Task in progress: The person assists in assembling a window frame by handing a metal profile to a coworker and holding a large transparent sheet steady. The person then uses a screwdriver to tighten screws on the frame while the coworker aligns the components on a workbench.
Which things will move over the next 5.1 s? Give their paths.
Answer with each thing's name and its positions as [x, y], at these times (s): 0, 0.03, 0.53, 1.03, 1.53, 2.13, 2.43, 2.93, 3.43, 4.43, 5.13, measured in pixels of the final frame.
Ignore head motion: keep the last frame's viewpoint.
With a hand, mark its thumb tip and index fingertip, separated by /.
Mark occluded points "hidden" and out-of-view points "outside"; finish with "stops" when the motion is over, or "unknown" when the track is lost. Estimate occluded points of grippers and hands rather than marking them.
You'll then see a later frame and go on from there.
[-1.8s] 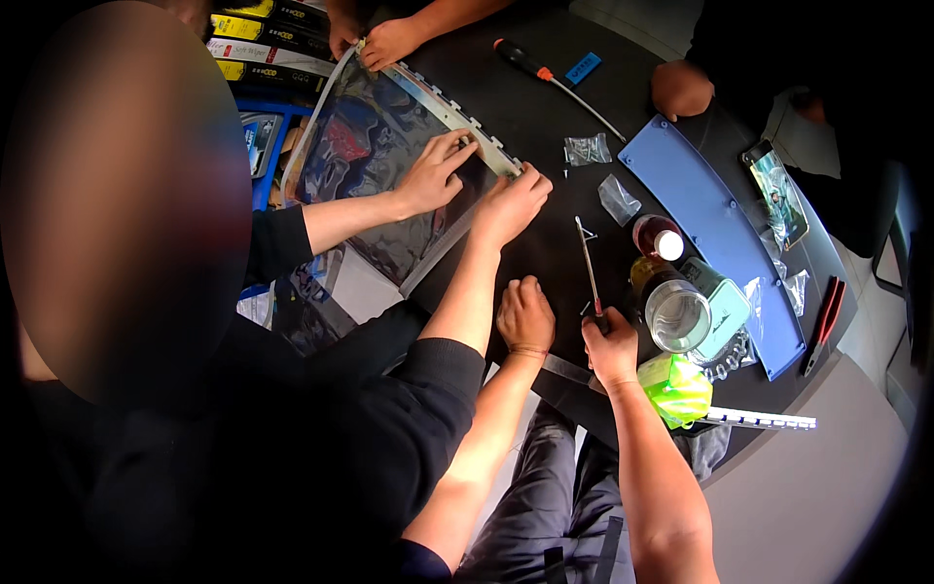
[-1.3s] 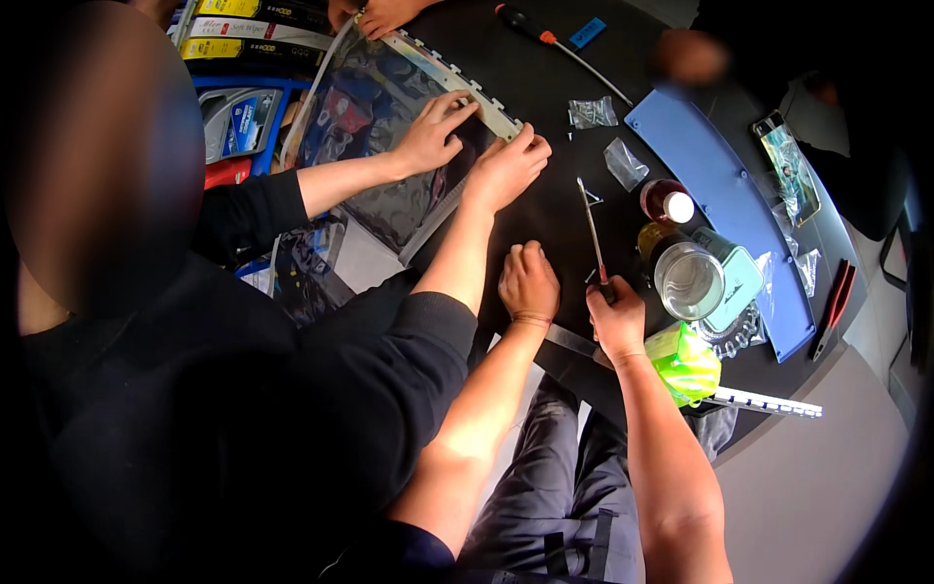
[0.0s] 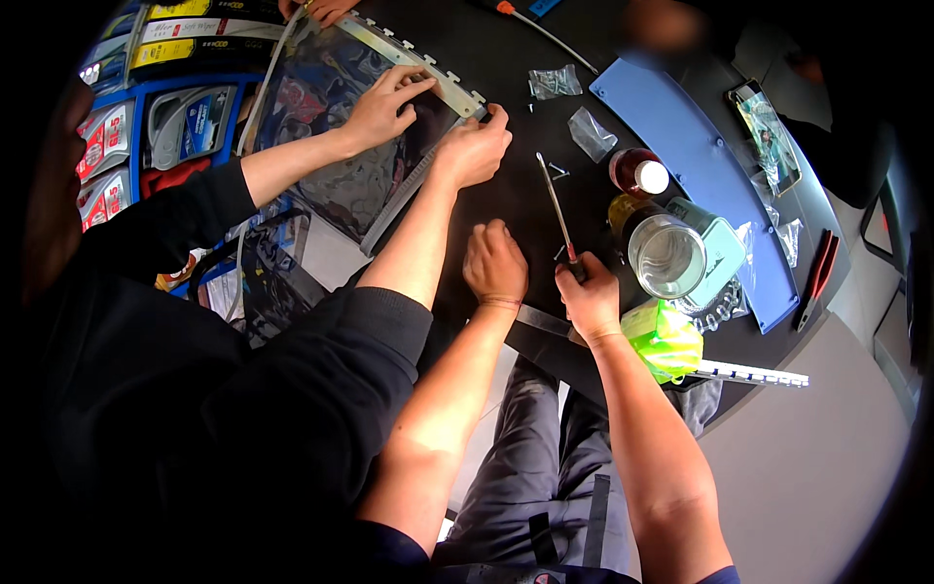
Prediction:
screwdriver with red collar and brown handle: [572, 251] [572, 252] [566, 278] [574, 272] [578, 346] [593, 370] [603, 376] [592, 381] [607, 383] [633, 329] [535, 91]
left hand: [506, 229]/[500, 223] [506, 229]/[500, 223] [495, 230]/[494, 232] [495, 233]/[497, 233] [530, 238]/[537, 235] [539, 260]/[549, 271] [553, 271]/[556, 284] [533, 260]/[551, 274] [530, 236]/[556, 245] [525, 178]/[549, 180] [486, 158]/[495, 173]
right hand: [560, 270]/[568, 279] [560, 270]/[569, 279] [553, 295]/[564, 310] [557, 290]/[569, 304] [572, 383]/[583, 372] [592, 407]/[604, 383] [606, 410]/[621, 382] [612, 437]/[623, 405] [614, 455]/[644, 429] [647, 418]/[681, 390] [589, 126]/[590, 86]

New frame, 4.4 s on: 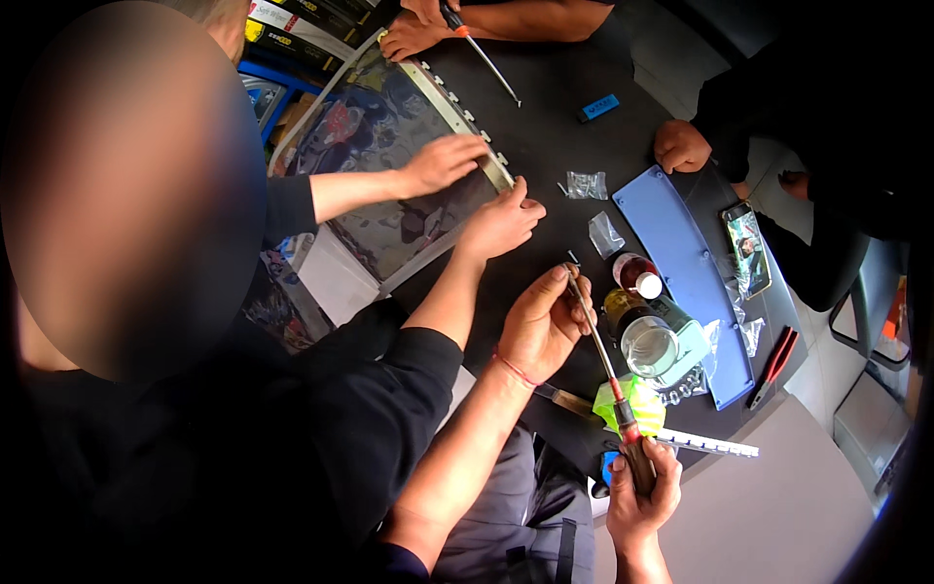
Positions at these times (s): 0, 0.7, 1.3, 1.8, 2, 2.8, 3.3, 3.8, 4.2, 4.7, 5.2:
screwdriver with red collar and brown handle: [619, 394] [590, 216] [571, 175] [564, 165] [569, 169] [566, 180] [563, 183] [559, 175] [565, 172] [612, 192] [591, 184]
left hand: [556, 270]/[574, 275] [511, 233]/[516, 247] [513, 214]/[516, 214] [534, 234]/[536, 216] [526, 227]/[535, 215] [504, 204]/[521, 200] [520, 225]/[523, 220] [518, 218]/[518, 215] [512, 212]/[525, 215] [504, 221]/[525, 222] [498, 217]/[521, 223]
right hand: [620, 462]/[649, 441] [621, 252]/[629, 222] [591, 185]/[605, 173] [583, 176]/[601, 167] [590, 179]/[606, 167] [587, 185]/[601, 174] [582, 187]/[594, 177] [580, 177]/[593, 171] [582, 173]/[596, 171] [642, 179]/[645, 178] [616, 174]/[624, 174]

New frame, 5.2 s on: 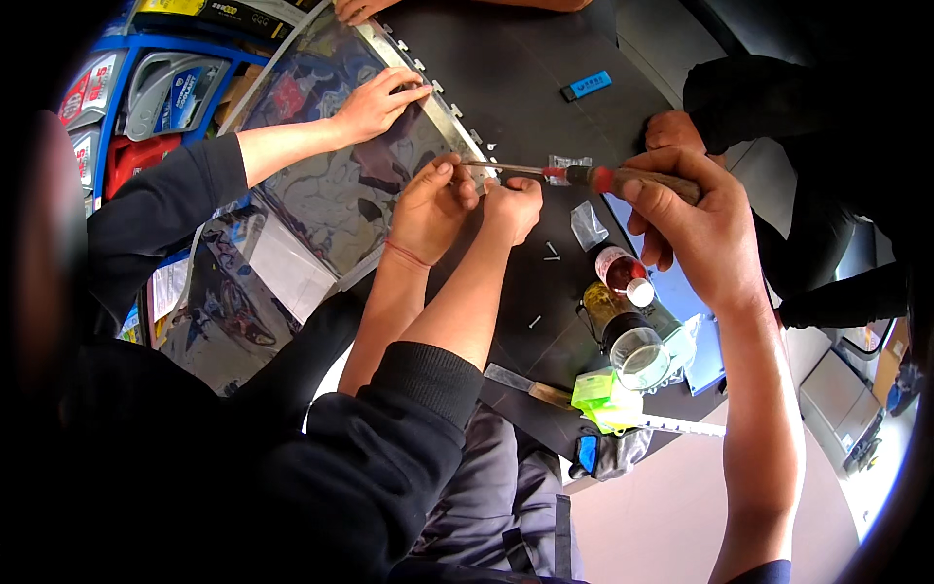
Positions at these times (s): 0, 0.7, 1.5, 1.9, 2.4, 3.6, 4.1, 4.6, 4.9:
screwdriver with red collar and brown handle: [581, 175] [560, 186] [576, 243] [563, 215] [548, 185] [491, 152] [523, 165] [503, 166] [485, 166]
left hand: [467, 201]/[492, 206] [494, 243]/[500, 232] [474, 185]/[491, 178] [488, 182]/[498, 167] [492, 183]/[498, 168] [505, 165]/[500, 161] [540, 150]/[528, 148] [544, 164]/[523, 148] [539, 181]/[511, 161]
right hand: [631, 185]/[633, 180] [606, 198]/[610, 187] [613, 296]/[609, 255] [599, 252]/[583, 216] [588, 199]/[566, 172] [501, 169]/[510, 154] [550, 182]/[524, 163] [522, 177]/[512, 164] [504, 175]/[487, 151]

